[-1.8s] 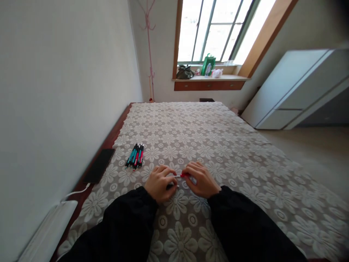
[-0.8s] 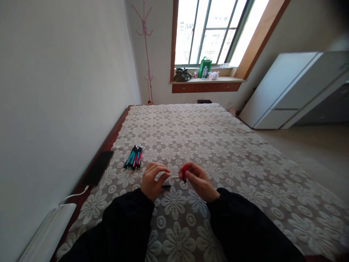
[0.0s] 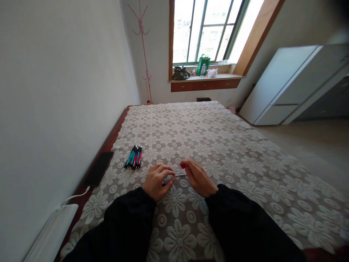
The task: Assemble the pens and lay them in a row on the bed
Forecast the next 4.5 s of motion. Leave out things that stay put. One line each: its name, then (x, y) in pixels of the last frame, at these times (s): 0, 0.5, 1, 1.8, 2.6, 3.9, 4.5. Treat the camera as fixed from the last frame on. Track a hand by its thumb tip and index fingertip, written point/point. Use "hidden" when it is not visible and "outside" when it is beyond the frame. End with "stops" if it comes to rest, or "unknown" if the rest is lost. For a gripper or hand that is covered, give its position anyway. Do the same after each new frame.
red and black pen: (184, 166) (189, 169) (185, 173) (186, 169) (185, 169) (180, 172) (182, 171)
thin white pen refill: (179, 175) (179, 174) (177, 173) (175, 169) (174, 169) (174, 170) (173, 172)
left hand: (173, 180)/(176, 176) (171, 176)/(174, 176) (174, 180)/(175, 173) (166, 170)/(167, 171) (165, 170)/(168, 171) (170, 174)/(172, 173) (168, 173)/(168, 175)
right hand: (185, 169)/(180, 167) (186, 170)/(185, 170) (183, 174)/(183, 176) (182, 174)/(181, 170) (183, 170)/(180, 171) (179, 174)/(176, 173) (179, 173)/(178, 175)

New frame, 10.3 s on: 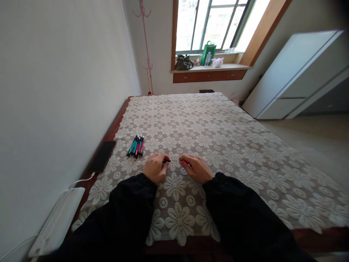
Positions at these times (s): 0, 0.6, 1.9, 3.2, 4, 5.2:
black pen grip section: (166, 162) (169, 163) (172, 165) (171, 164) (171, 163) (175, 163)
left hand: (167, 164)/(169, 162) (169, 166)/(172, 163) (174, 167)/(175, 165) (172, 166)/(174, 164) stops

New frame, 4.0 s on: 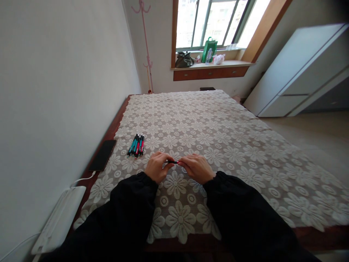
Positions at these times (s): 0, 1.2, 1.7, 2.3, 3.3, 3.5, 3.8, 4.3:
red and black pen: (178, 162) (180, 162) (179, 154) (179, 155) (208, 132) (209, 133) stops
black pen grip section: (171, 162) (175, 162) (172, 157) (173, 157) (202, 133) stops
left hand: (173, 165)/(174, 162) (173, 163)/(172, 166) (172, 160)/(171, 156) (171, 161)/(171, 157) (171, 163)/(171, 162) (171, 162)/(171, 163) (166, 156)/(165, 157) (148, 150)/(143, 149)
right hand: (179, 163)/(180, 166) (181, 163)/(178, 164) (185, 155)/(186, 151) (185, 157)/(184, 154) (210, 133)/(208, 134) (210, 135)/(207, 134) (188, 140)/(188, 134) (177, 153)/(175, 152)

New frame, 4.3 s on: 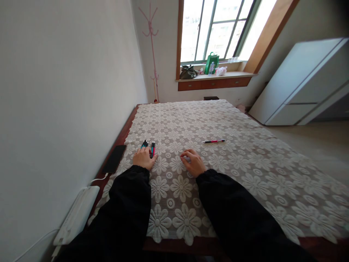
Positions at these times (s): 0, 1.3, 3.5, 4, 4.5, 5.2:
red and black pen: (152, 150) (184, 161) (182, 165) (182, 165) (182, 165) (178, 163)
black pen grip section: hidden (185, 171) (175, 166) stops
left hand: (156, 155)/(151, 154) (180, 165)/(176, 170) unknown

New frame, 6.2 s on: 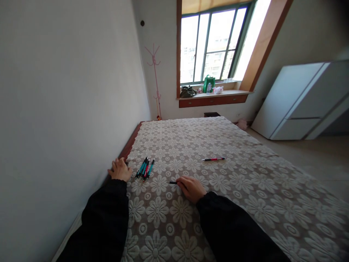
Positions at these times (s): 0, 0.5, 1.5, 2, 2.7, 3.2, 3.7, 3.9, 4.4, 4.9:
red and black pen: (178, 183) (179, 187) (178, 187) (179, 185) (178, 185) (179, 184) (185, 180) (189, 178) (196, 175) (196, 175)
left hand: (130, 167)/(127, 161) (175, 190)/(178, 187) (174, 185)/(174, 193) (174, 187)/(175, 184) (174, 184)/(175, 185) (172, 182)/(172, 190) (170, 182)/(172, 183) (169, 184)/(172, 183) (173, 185)/(176, 184) (168, 184)/(172, 181)
right hand: (179, 184)/(177, 185) (180, 187)/(180, 189) (178, 189)/(180, 189) (179, 186)/(179, 186) (179, 188)/(177, 185) (179, 186)/(178, 186) (188, 181)/(184, 182) (190, 179)/(187, 179) (181, 184)/(179, 186) (184, 182)/(180, 183)

